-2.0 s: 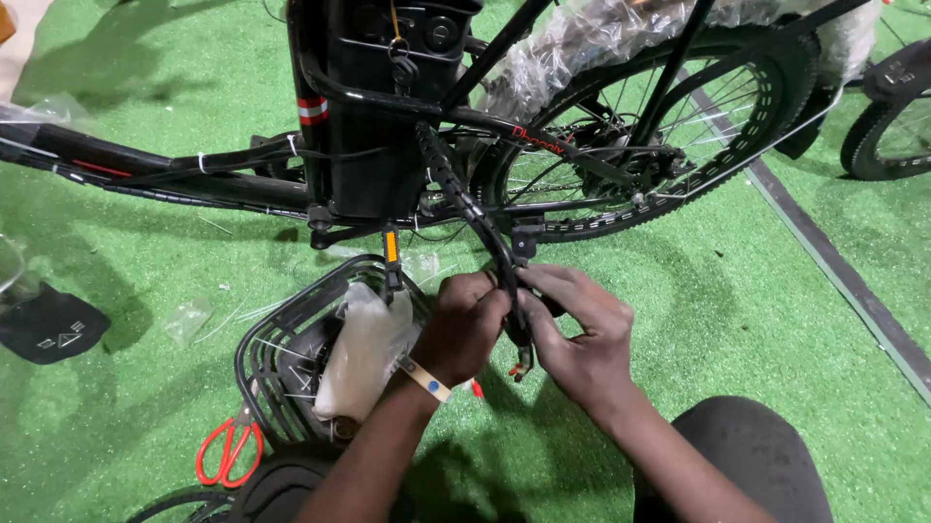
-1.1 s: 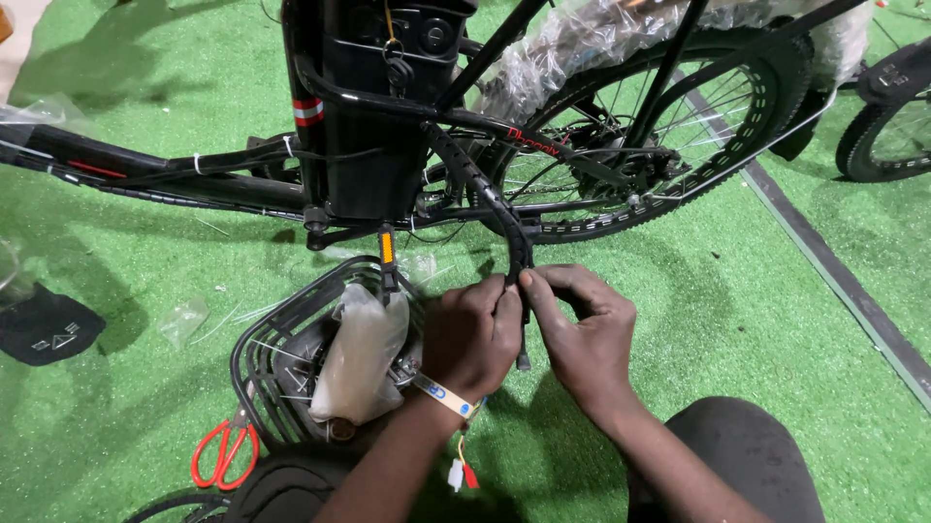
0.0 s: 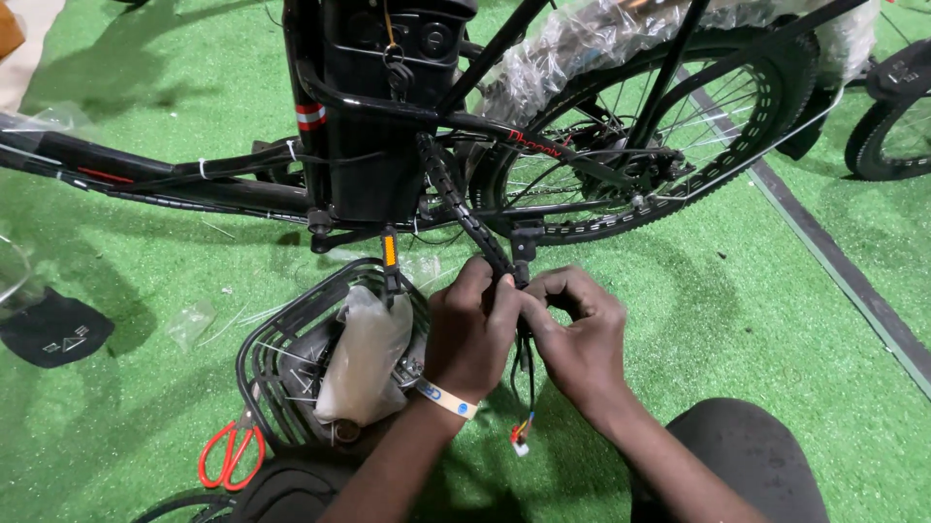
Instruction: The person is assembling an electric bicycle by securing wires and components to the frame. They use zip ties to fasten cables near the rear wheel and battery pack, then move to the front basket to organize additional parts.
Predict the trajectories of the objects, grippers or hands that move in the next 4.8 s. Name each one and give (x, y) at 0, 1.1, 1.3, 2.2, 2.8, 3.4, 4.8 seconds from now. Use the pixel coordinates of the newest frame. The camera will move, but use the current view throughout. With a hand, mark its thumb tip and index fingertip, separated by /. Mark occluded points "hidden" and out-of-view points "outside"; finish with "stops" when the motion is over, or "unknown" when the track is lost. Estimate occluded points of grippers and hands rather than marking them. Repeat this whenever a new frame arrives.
black spiral-wrapped cable bundle with connectors: (498, 261) (494, 263) (492, 266) (499, 268) (504, 260) (490, 264) (472, 264)
left hand: (508, 281)/(509, 291) (497, 282)/(493, 285) (497, 287)/(492, 287) (506, 301)/(502, 301) (497, 291)/(492, 279) (490, 294)/(481, 295) (480, 290)/(484, 301)
right hand: (514, 294)/(527, 296) (512, 304)/(517, 290) (516, 322)/(521, 308) (518, 313)/(515, 319) (505, 315)/(512, 303) (501, 327)/(503, 308) (510, 320)/(510, 299)

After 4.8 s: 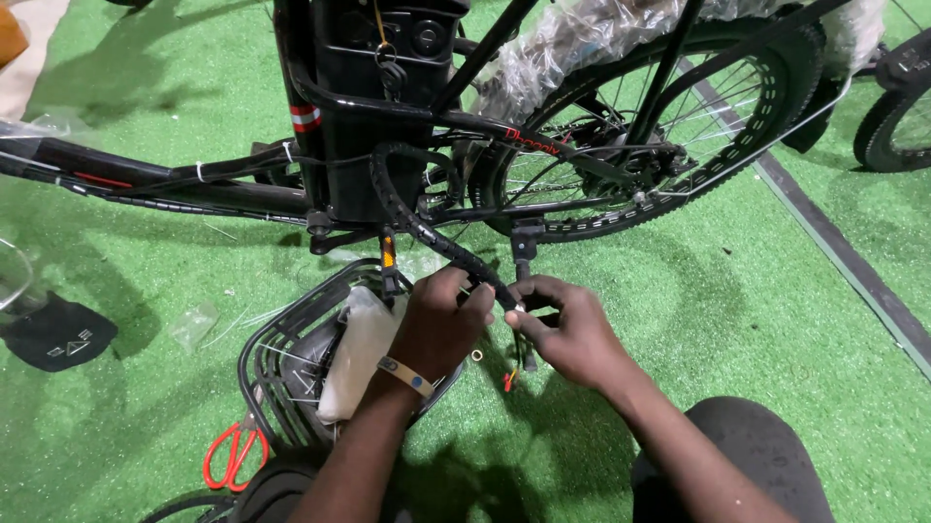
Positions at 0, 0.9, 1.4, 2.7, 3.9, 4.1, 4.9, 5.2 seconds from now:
black spiral-wrapped cable bundle with connectors: (473, 264) (456, 283) (451, 312) (501, 316) (483, 314) (491, 317) (499, 326) (494, 329)
left hand: (480, 291)/(485, 301) (472, 322)/(483, 324) (470, 371)/(457, 382) (487, 291)/(514, 294) (480, 291)/(496, 293) (490, 304)/(491, 287) (502, 329)/(482, 298) (499, 322)/(486, 324)
right hand: (512, 320)/(511, 299) (489, 337)/(492, 327) (486, 337)/(479, 319) (514, 294)/(488, 338) (487, 343)/(497, 369) (502, 345)/(496, 348) (519, 338)/(505, 314) (513, 340)/(506, 306)

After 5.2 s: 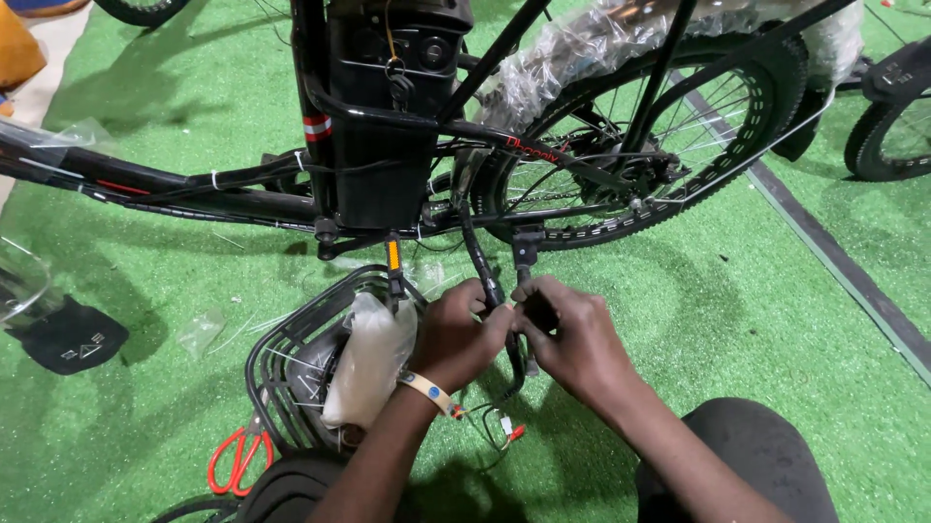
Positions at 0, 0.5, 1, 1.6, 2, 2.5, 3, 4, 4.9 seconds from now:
left hand: (507, 309)/(495, 314) (492, 311)/(492, 321) (491, 315)/(496, 327) (495, 314)/(491, 315) (501, 318)/(510, 327) (508, 322)/(503, 331) (507, 321)/(502, 333) (490, 315)/(483, 309) (501, 310)/(481, 305)
right hand: (521, 327)/(514, 294) (510, 324)/(512, 311) (505, 328)/(511, 312) (521, 302)/(514, 292) (512, 298)/(506, 301) (520, 293)/(511, 291) (515, 295)/(504, 293) (518, 339)/(512, 341) (509, 322)/(493, 311)

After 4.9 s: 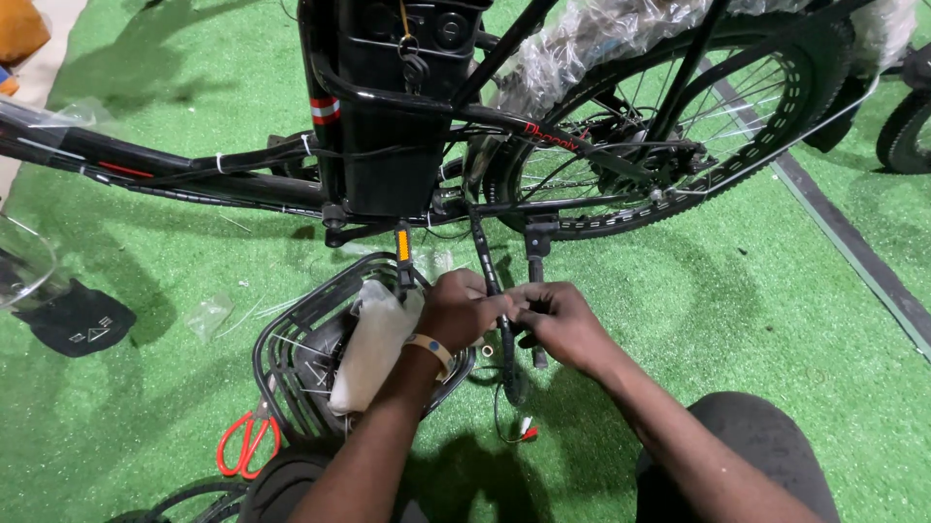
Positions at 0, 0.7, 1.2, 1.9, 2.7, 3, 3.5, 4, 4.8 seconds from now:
left hand: (508, 303)/(487, 296) (504, 300)/(479, 293) (504, 309)/(490, 302) (495, 317)/(496, 313) (490, 303)/(491, 311) (490, 306)/(490, 309) (490, 322)/(496, 311) (496, 313)/(495, 308) (499, 273)/(508, 276)
right hand: (516, 316)/(500, 304) (506, 321)/(509, 301) (505, 325)/(508, 310) (502, 303)/(507, 305) (505, 296)/(503, 303) (510, 304)/(504, 300) (517, 323)/(502, 302) (511, 327)/(509, 301) (520, 344)/(514, 338)

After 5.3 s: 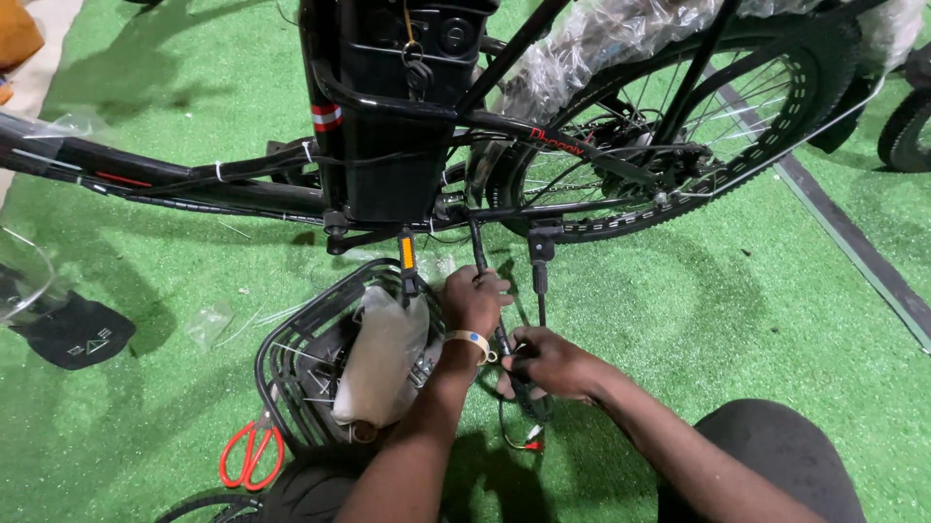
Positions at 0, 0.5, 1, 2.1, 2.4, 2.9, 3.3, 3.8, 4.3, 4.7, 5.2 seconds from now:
black spiral-wrapped cable bundle with connectors: (500, 331) (490, 332) (498, 329) (517, 295) (504, 272) (503, 267) (498, 274) (499, 272) (500, 287) (507, 288) (569, 245)
left hand: (489, 280)/(494, 276) (474, 268)/(475, 271) (476, 265)/(484, 264) (469, 230)/(479, 230) (493, 235)/(476, 229) (484, 240)/(485, 242) (479, 240)/(484, 241) (489, 243)/(482, 239) (489, 240)/(479, 236) (497, 240)/(501, 247) (518, 191)/(526, 207)
right hand: (505, 364)/(509, 360) (508, 383)/(498, 375) (498, 295)/(502, 293) (491, 255)/(487, 246) (502, 256)/(496, 248) (494, 263)/(494, 256) (492, 266)/(495, 258) (488, 271)/(493, 266) (484, 277)/(490, 278) (499, 260)/(500, 276) (569, 252)/(571, 261)

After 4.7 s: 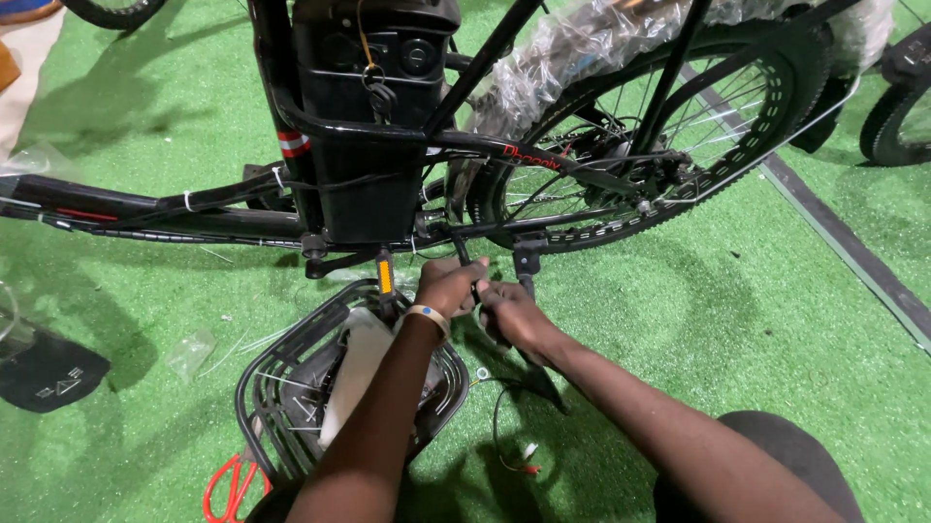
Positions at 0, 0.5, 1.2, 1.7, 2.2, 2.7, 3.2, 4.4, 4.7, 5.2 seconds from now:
black spiral-wrapped cable bundle with connectors: (487, 320) (548, 278) (632, 235) (634, 273) (607, 260) (608, 271) (619, 270) (609, 231) (562, 204) (507, 178)
left hand: (476, 270)/(480, 277) (493, 222)/(503, 237) (518, 236)/(520, 257) (627, 289)/(622, 285) (527, 304)/(520, 299) (597, 280)/(601, 281) (608, 277)/(612, 280) (588, 254)/(581, 233) (500, 238)/(509, 214) (416, 207)/(422, 182)
right hand: (478, 292)/(479, 309) (546, 287)/(549, 296) (712, 233)/(718, 268) (683, 285)/(682, 268) (686, 257)/(688, 256) (641, 271)/(648, 273) (637, 285)/(628, 267) (635, 199)/(623, 194) (630, 187)/(620, 186) (599, 189)/(610, 186)

